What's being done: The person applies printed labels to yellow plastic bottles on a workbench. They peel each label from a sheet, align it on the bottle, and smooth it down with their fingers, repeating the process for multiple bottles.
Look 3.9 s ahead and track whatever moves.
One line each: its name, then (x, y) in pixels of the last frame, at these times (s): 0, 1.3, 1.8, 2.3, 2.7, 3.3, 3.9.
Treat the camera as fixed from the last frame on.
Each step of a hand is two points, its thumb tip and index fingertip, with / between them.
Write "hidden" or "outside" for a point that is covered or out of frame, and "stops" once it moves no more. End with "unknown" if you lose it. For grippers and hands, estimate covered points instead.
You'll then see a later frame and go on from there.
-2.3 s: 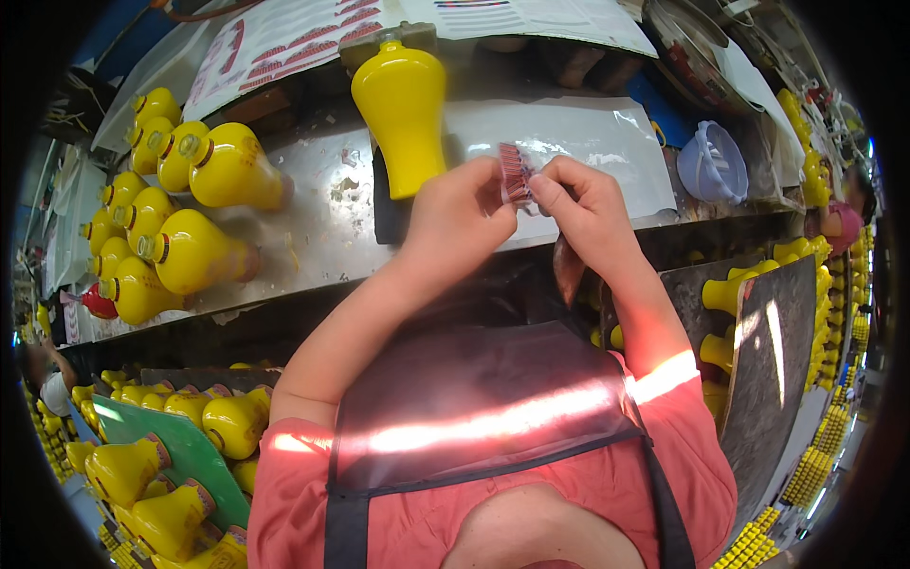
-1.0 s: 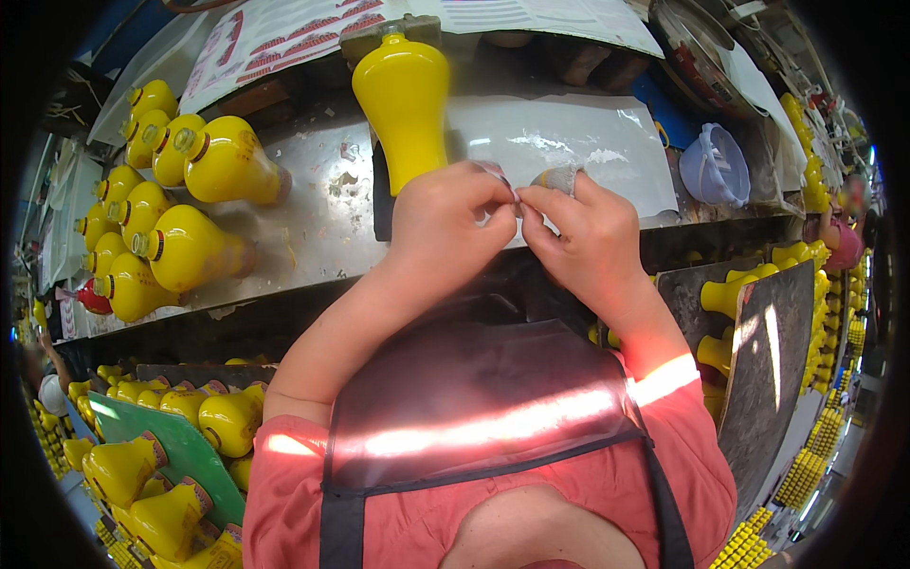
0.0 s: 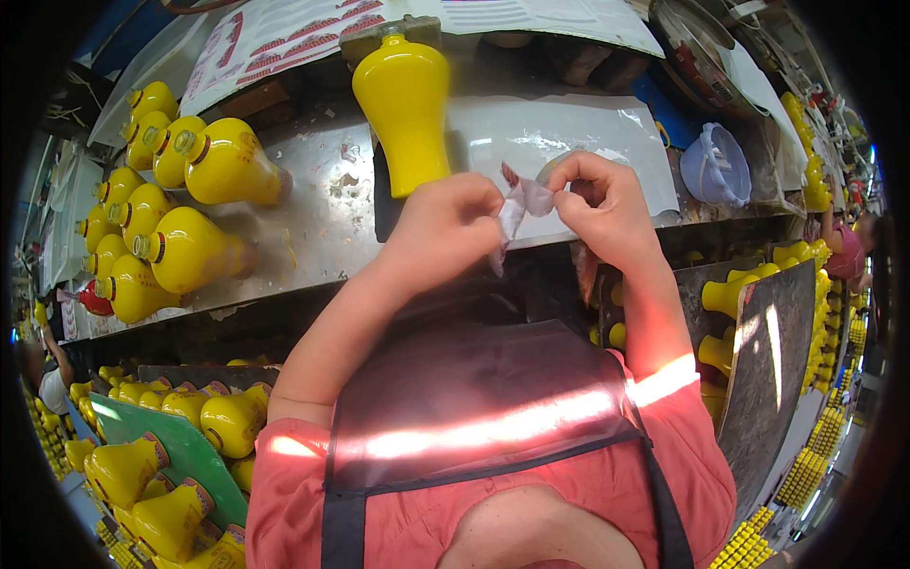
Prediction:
red patterned label strip: (523, 193) (573, 174) (584, 179) (594, 163) (586, 148) (712, 151) (722, 170)
brown scraper: (584, 270) (639, 229) (656, 210) (641, 225) (616, 271) (744, 189) (739, 198)
translucent white label backing: (506, 228) (496, 237) (476, 244) hidden hidden hidden hidden
left hand: (488, 227)/(487, 224) (497, 233)/(500, 226) (467, 241)/(472, 220) (586, 183)/(585, 175) (574, 170)/(563, 161) (424, 156)/(361, 102) (438, 179)/(394, 127)
right hand: (556, 197)/(550, 193) (650, 137)/(640, 126) (661, 132)/(658, 124) (632, 149)/(630, 141) (578, 184)/(570, 175) (762, 148)/(764, 148) (738, 174)/(738, 177)

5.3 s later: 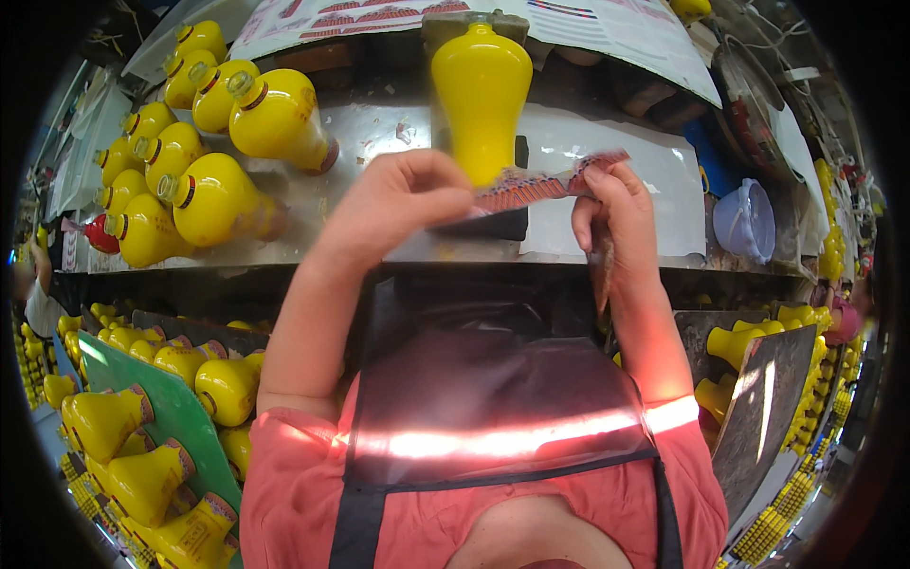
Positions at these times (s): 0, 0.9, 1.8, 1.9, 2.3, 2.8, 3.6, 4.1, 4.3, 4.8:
red patterned label strip: (537, 186) (496, 182) (492, 185) (493, 186) (495, 188) (491, 180) (493, 184) stops
brown scraper: (600, 265) (551, 251) (539, 247) stops
left hand: (471, 202)/(466, 193) (449, 172)/(446, 154) (478, 180)/(445, 132) (478, 181)/(445, 131) (481, 181)/(446, 131) (465, 167)/(443, 124) (475, 176)/(444, 126) (477, 178)/(447, 136) stops
right hand: (589, 165)/(575, 175) (536, 177)/(529, 183) (506, 176)/(517, 137) (504, 176)/(517, 136) (506, 180)/(518, 138) (516, 176)/(516, 134) (507, 179)/(519, 137) stops

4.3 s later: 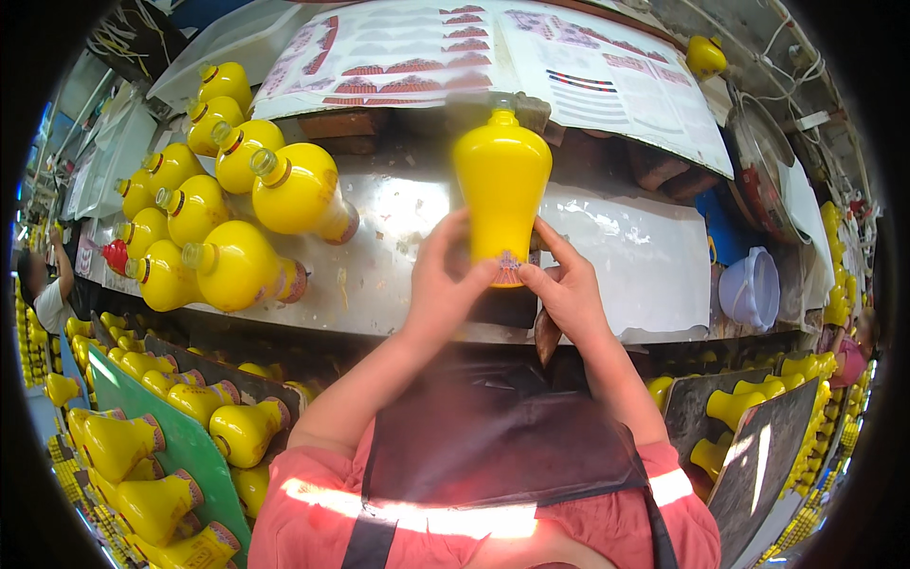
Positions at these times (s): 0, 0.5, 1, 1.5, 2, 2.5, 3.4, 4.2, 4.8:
brown scraper: (546, 334) (546, 335) (548, 334) (546, 335) (580, 244) (511, 250) (557, 239) (507, 370) (508, 370)
left hand: (491, 264)/(465, 216) (491, 265)/(465, 217) (493, 265)/(466, 216) (490, 263)/(466, 214) (491, 269)/(463, 206) (492, 270)/(465, 210) (480, 252)/(467, 208) (487, 247)/(464, 201) (482, 241)/(462, 197)
right hand: (519, 268)/(533, 218) (520, 268)/(534, 217) (520, 266)/(533, 219) (521, 265)/(531, 214) (592, 220)/(577, 211) (532, 258)/(521, 227) (566, 232)/(566, 208) (517, 320)/(542, 251) (517, 321)/(536, 248)

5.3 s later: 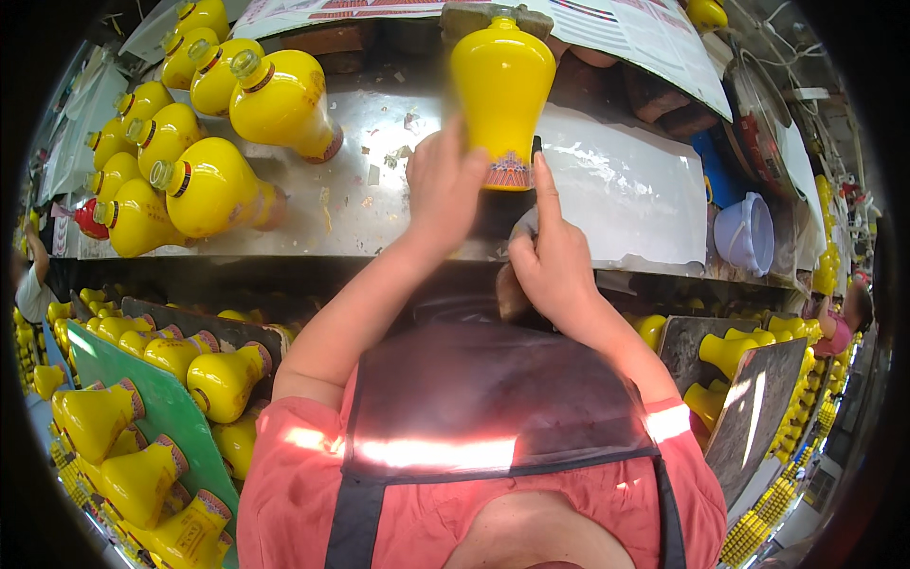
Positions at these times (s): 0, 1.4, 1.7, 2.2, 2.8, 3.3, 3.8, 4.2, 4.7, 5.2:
brown scraper: (510, 292) (525, 280) (521, 247) (525, 241) (531, 241) (549, 228) (557, 232) (555, 240) (527, 242) (538, 237)
left hand: (481, 158)/(459, 114) (490, 222)/(463, 165) (489, 221)/(464, 159) (497, 220)/(466, 161) (498, 202)/(477, 161) (509, 179)/(508, 109) (502, 185)/(473, 97) (497, 168)/(454, 103) (502, 178)/(495, 103) (497, 183)/(474, 100)
right hand: (519, 234)/(537, 163) (518, 214)/(539, 150) (498, 190)/(546, 110) (504, 181)/(552, 112) (508, 178)/(552, 109) (514, 175)/(550, 119) (525, 172)/(534, 149) (529, 161)/(522, 166) (505, 166)/(520, 147) (518, 161)/(511, 141)

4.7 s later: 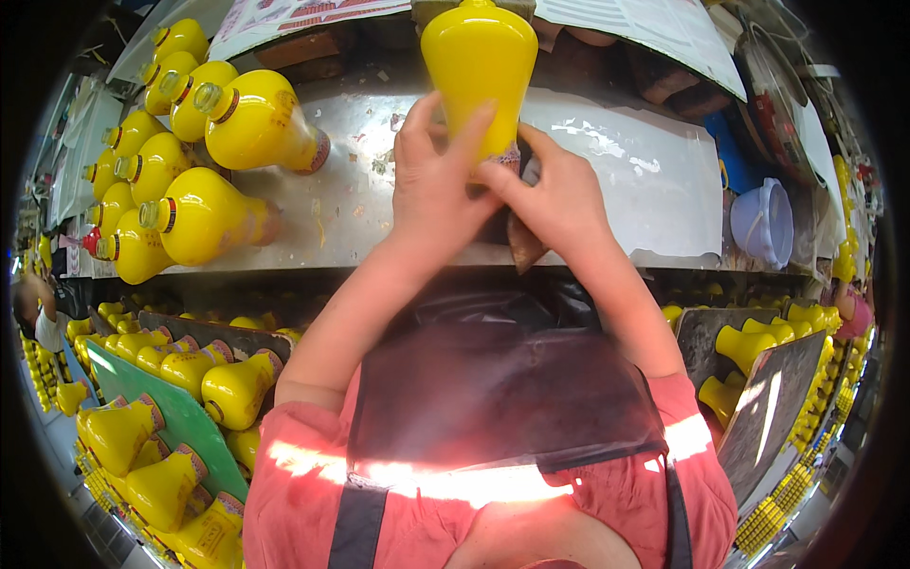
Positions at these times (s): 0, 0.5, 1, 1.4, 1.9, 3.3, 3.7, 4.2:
red patterned label strip: (500, 159) (484, 165) (482, 167) (486, 167) stops
brown scraper: (525, 243) (536, 237) (543, 239) (532, 232) (537, 235) (543, 222) (534, 228) (531, 228)
left hand: (495, 177)/(478, 99) (491, 182)/(455, 97) (460, 156)/(432, 93) (467, 151)/(436, 87) (467, 149)/(435, 87) (463, 155)/(446, 107) (475, 155)/(446, 106) (477, 156)/(448, 106)
right hand: (495, 166)/(514, 140) (510, 158)/(503, 135) (508, 161)/(503, 128) (497, 152)/(497, 125) (509, 151)/(500, 125) (518, 150)/(498, 136) (506, 147)/(495, 129) (506, 147)/(495, 127)

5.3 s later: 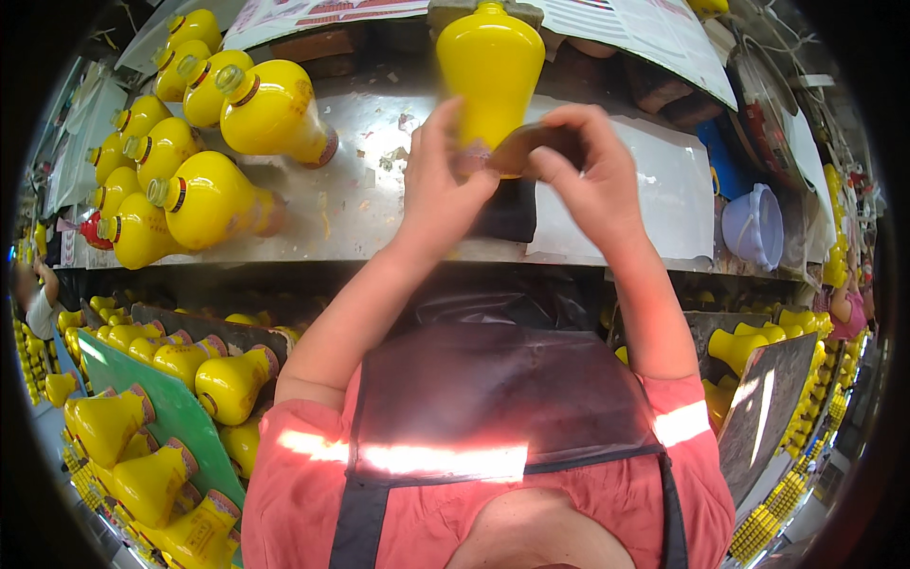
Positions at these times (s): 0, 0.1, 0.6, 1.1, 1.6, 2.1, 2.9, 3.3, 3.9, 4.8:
red patterned label strip: (478, 158) (489, 166) (488, 166) (487, 166) (498, 155) (495, 162) (502, 168) (498, 169) (484, 164) (488, 162)
brown scraper: (526, 149) (516, 141) (469, 162) (511, 148) (520, 191) (551, 160) (534, 125) (542, 130) (528, 201) (531, 232)
left hand: (491, 166)/(456, 101) (495, 165)/(457, 100) (495, 172)/(458, 110) (492, 181)/(457, 114) (479, 174)/(484, 102) (491, 171)/(445, 94) (494, 145)/(444, 85) (489, 146)/(439, 87) (489, 178)/(470, 92) (490, 153)/(446, 94)
right hand: (538, 147)/(545, 123) (532, 148)/(529, 124) (490, 154)/(475, 123) (540, 159)/(531, 126) (522, 182)/(527, 159) (548, 155)/(550, 135) (544, 137)/(550, 116) (546, 142)/(554, 115) (532, 170)/(538, 162) (502, 154)/(495, 134)

